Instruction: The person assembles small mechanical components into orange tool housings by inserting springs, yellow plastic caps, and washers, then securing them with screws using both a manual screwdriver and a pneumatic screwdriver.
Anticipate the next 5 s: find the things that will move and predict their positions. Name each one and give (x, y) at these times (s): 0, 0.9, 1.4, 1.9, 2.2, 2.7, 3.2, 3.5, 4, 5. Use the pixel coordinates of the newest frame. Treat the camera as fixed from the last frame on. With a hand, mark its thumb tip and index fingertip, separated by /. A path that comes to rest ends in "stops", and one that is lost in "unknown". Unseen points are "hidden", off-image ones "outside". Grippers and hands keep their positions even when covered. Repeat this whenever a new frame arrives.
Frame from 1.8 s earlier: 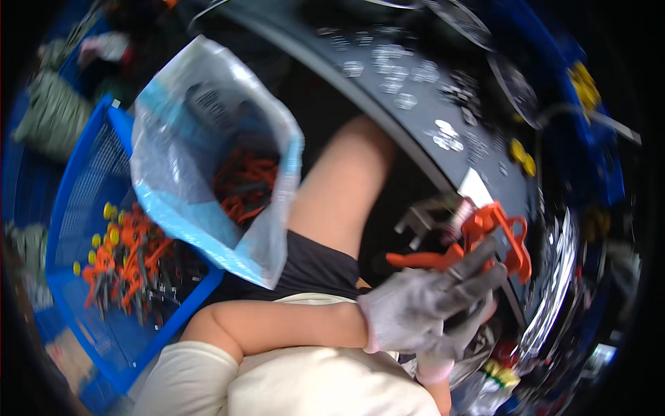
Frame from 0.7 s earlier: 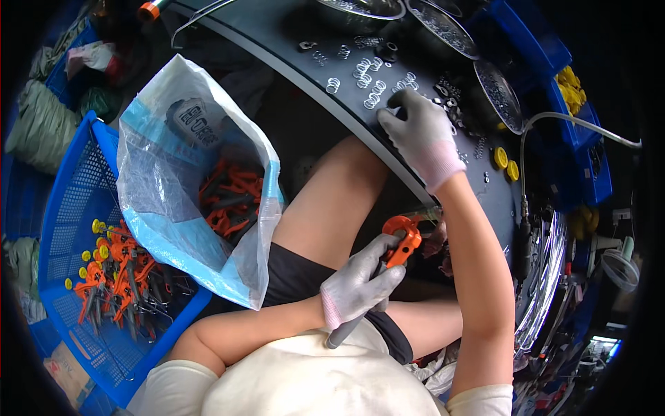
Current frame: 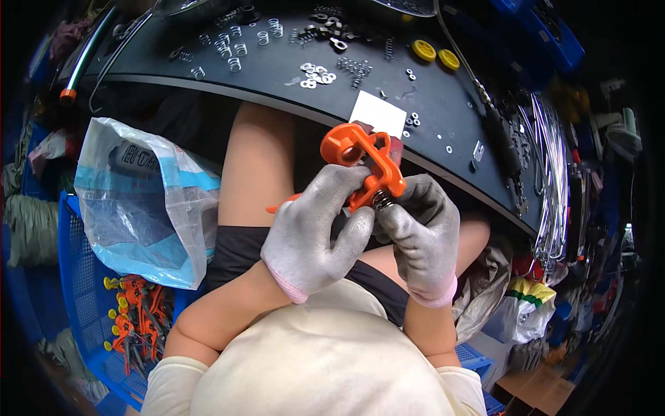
orange caulking gun handle: (364, 172) (327, 182) (325, 163) (353, 136) (344, 143) (342, 145) (348, 150) (346, 148) (426, 72) (427, 146)
wide steel coil spring: (382, 200) (316, 223) (313, 206) (355, 181) (352, 181) (358, 176) hidden hidden hidden (454, 203)
gray metal release plate: hidden hidden hidden (401, 217) (357, 211) (354, 201) (349, 192) (351, 182) (389, 190) (486, 213)
left hand: (356, 211)/(365, 177) (331, 220)/(322, 203) (325, 193)/(323, 186) (346, 176)/(352, 163) (340, 180)/(346, 164) (334, 194)/(337, 167) (355, 216)/(347, 158) (364, 217)/(357, 171) (431, 140)/(421, 92) (430, 232)/(439, 174)
right hand: (383, 208)/(387, 195) (535, 147)/(526, 144) (511, 132)/(513, 124) (399, 222)/(398, 200) (362, 213)/(353, 203) (367, 190)/(357, 192) (361, 181)/(359, 185) (371, 205)/(377, 175) (452, 99)/(439, 89) (453, 226)/(482, 187)

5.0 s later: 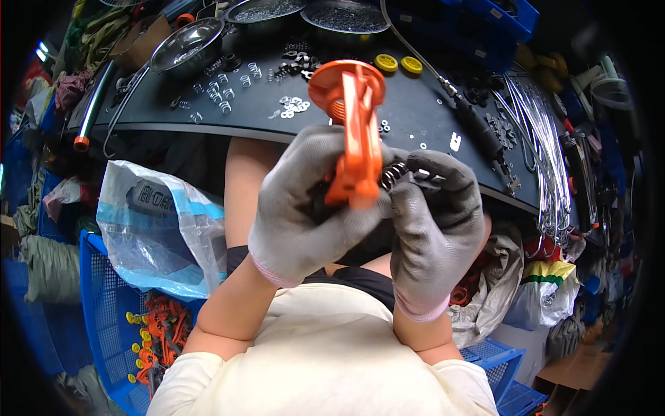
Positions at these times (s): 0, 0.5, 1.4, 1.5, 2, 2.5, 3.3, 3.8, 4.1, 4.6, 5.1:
orange caulking gun handle: (355, 135) (284, 171) (333, 165) (327, 165) (315, 154) (291, 156) (313, 162) (310, 162) (292, 184) (281, 179) (361, 182)
wide steel coil spring: (393, 175) (327, 227) (338, 211) (338, 213) (329, 193) (305, 198) (326, 197) hidden hidden hidden hidden
gray metal release plate: (426, 177) (392, 220) (386, 231) (381, 234) (329, 218) (296, 363) (324, 229) (320, 211) (301, 231) (291, 216) (383, 223)
left hand: (379, 205)/(371, 154) (309, 234)/(307, 198) (326, 219)/(331, 190) (324, 215)/(329, 188) (308, 195)/(322, 173) (287, 195)/(304, 181) (305, 203)/(314, 183) (345, 256)/(311, 170) (313, 253)/(294, 200) (306, 238)/(284, 187) (364, 238)/(383, 155)
right hand: (395, 194)/(417, 156) (352, 225)/(356, 204) (339, 221)/(345, 204) (364, 222)/(363, 194) (330, 217)/(338, 200) (301, 378)/(291, 360) (327, 220)/(321, 218) (332, 201)/(328, 194) (328, 180)/(332, 184) (369, 76)/(374, 64) (403, 202)/(400, 190)

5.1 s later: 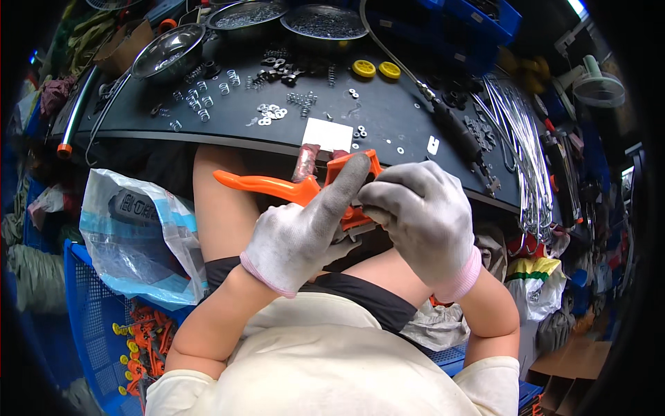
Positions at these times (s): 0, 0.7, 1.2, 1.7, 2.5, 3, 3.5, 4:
orange caulking gun handle: (335, 189) (308, 201) (312, 189) (326, 183) (363, 148) (332, 146) (340, 161) (342, 164)
gray metal release plate: (359, 229) (312, 238) (315, 227) (329, 220) (365, 182) (344, 184) (353, 206) (355, 207)
long hooked steel rod: hidden hidden hidden (528, 173) (439, 212) (410, 246) (393, 246) (384, 233)
left hand: (341, 244)/(355, 162) (311, 254)/(303, 198) (315, 245)/(301, 186) (327, 239)/(318, 177) (367, 214)/(350, 150) (355, 214)/(325, 145) (343, 224)/(343, 155) (340, 219)/(348, 167)
right hand: (378, 208)/(373, 196) (513, 163)/(517, 160) (533, 168)/(538, 171) (535, 171)/(538, 175) (438, 294)/(449, 245) (436, 309)/(431, 275) (405, 298)/(403, 262) (389, 256)/(387, 226)

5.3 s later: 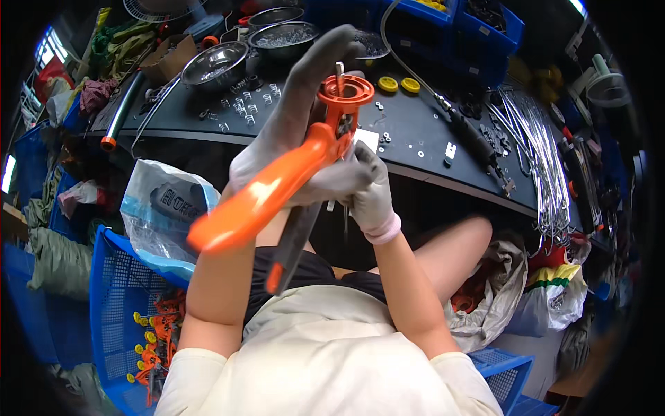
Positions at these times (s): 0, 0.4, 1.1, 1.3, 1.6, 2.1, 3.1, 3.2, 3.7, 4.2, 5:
orange caulking gun handle: (332, 127) (342, 195) (344, 185) (344, 185) (344, 185) (344, 185) (345, 211) (343, 212) (343, 216) (341, 218) (340, 226)
narrow steel spring: hidden hidden hidden hidden hidden (332, 175) (357, 178) (355, 179) (354, 181) (355, 175) (353, 183)
orange plastic collar: hidden hidden (481, 287) (522, 255) (462, 95) (413, 78) (390, 177) (410, 193) (416, 185) (358, 174) (357, 181)
left hand: (356, 169)/(322, 35) (356, 212)/(362, 163) (293, 80)/(298, 69) (295, 73)/(298, 66) (305, 74)/(320, 54) (333, 181)/(323, 163) (364, 196)/(350, 159) (359, 193)/(350, 162) (357, 202)/(352, 160) (365, 202)/(358, 150) (368, 209)/(357, 156)
right hand: (349, 152)/(336, 153) (503, 247)/(503, 244) (487, 289)/(490, 278) (520, 237)/(524, 228) (464, 86)/(453, 75) (414, 78)/(412, 74) (384, 164)/(379, 155) (399, 174)/(392, 163) (422, 195)/(425, 194) (393, 182)/(388, 157) (404, 90)/(398, 92)

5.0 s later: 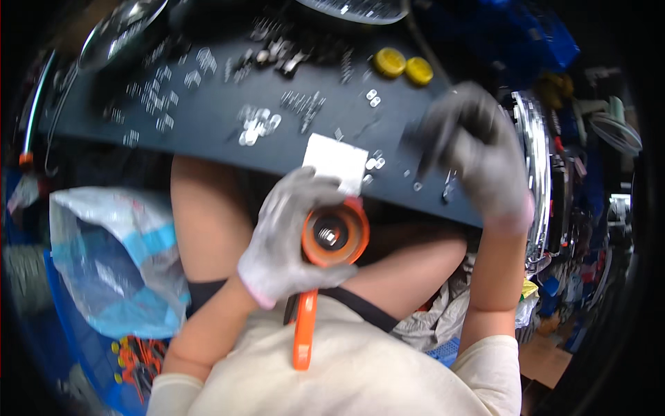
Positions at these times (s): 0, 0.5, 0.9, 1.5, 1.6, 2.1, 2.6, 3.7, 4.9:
orange caulking gun handle: (309, 296) (315, 293) (321, 292) (321, 296) (323, 296) (314, 297) (317, 284) (322, 258) (307, 296)
orange plastic collar: (335, 233) (349, 225) (362, 222) (373, 222) (374, 222) (363, 210) (355, 199) (347, 205) (346, 223)
black four-hole retaining disc: (418, 140) (348, 227) (367, 221) (380, 220) (380, 219) (365, 207) (353, 202) (349, 209) (344, 226)
black pneumatic screwdriver: (481, 164) (481, 164) (481, 164) (481, 164) (481, 164) (481, 164) (481, 164) (481, 164) (559, 215)
left hand: (344, 270)/(338, 197) (352, 261)/(344, 190) (357, 262)/(348, 188) (355, 256)/(351, 190) (357, 257)/(353, 191) (360, 246)/(341, 182) (357, 246)/(336, 176) (302, 223)/(296, 213) (354, 260)/(341, 183)
right hand: (448, 130)/(431, 120) (363, 255)/(341, 230) (386, 245)/(361, 213) (377, 259)/(344, 241) (379, 256)/(343, 238) (383, 259)/(344, 234) (379, 249)/(348, 230) (287, 271)/(294, 247) (573, 203)/(555, 156)

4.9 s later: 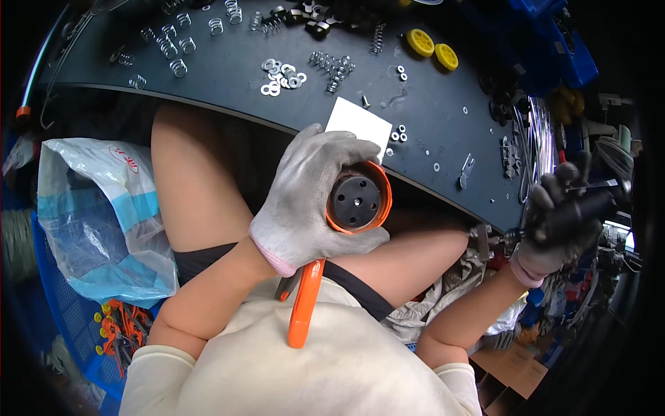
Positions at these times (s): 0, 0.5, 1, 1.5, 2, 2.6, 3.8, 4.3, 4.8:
orange caulking gun handle: (312, 272) (315, 272) (315, 272) (312, 274) (305, 279) (330, 263) (315, 233) stops
orange plastic collar: (359, 198) (358, 199) (357, 195) (361, 191) (362, 193) (351, 189) stops
black four-hole retaining disc: (356, 201) (357, 202) (355, 198) (356, 192) (355, 193) (349, 191) stops
black pneumatic screwdriver: (572, 216) (532, 246) (521, 232) (523, 175) (518, 200) (533, 136) (498, 164) (502, 181) (502, 181)
yellow plastic cap: (446, 57) (446, 57) (446, 57) (446, 57) (446, 57) (446, 57) (446, 57) (470, 69) (432, 149)
left hand: (367, 236)/(364, 152) (366, 234)/(369, 156) (368, 227)/(367, 158) (374, 220)/(369, 154) (374, 223)/(366, 154) (361, 220)/(338, 154) (255, 166)/(256, 162) (261, 112)/(254, 102) (317, 133)/(320, 127)
right hand: (584, 207)/(570, 160) (556, 264)/(564, 214) (591, 292)/(588, 118) (568, 142)/(526, 55) (558, 185)/(548, 66) (519, 148)/(528, 137) (458, 139)/(448, 132) (460, 76)/(466, 65) (430, 154)/(444, 130)

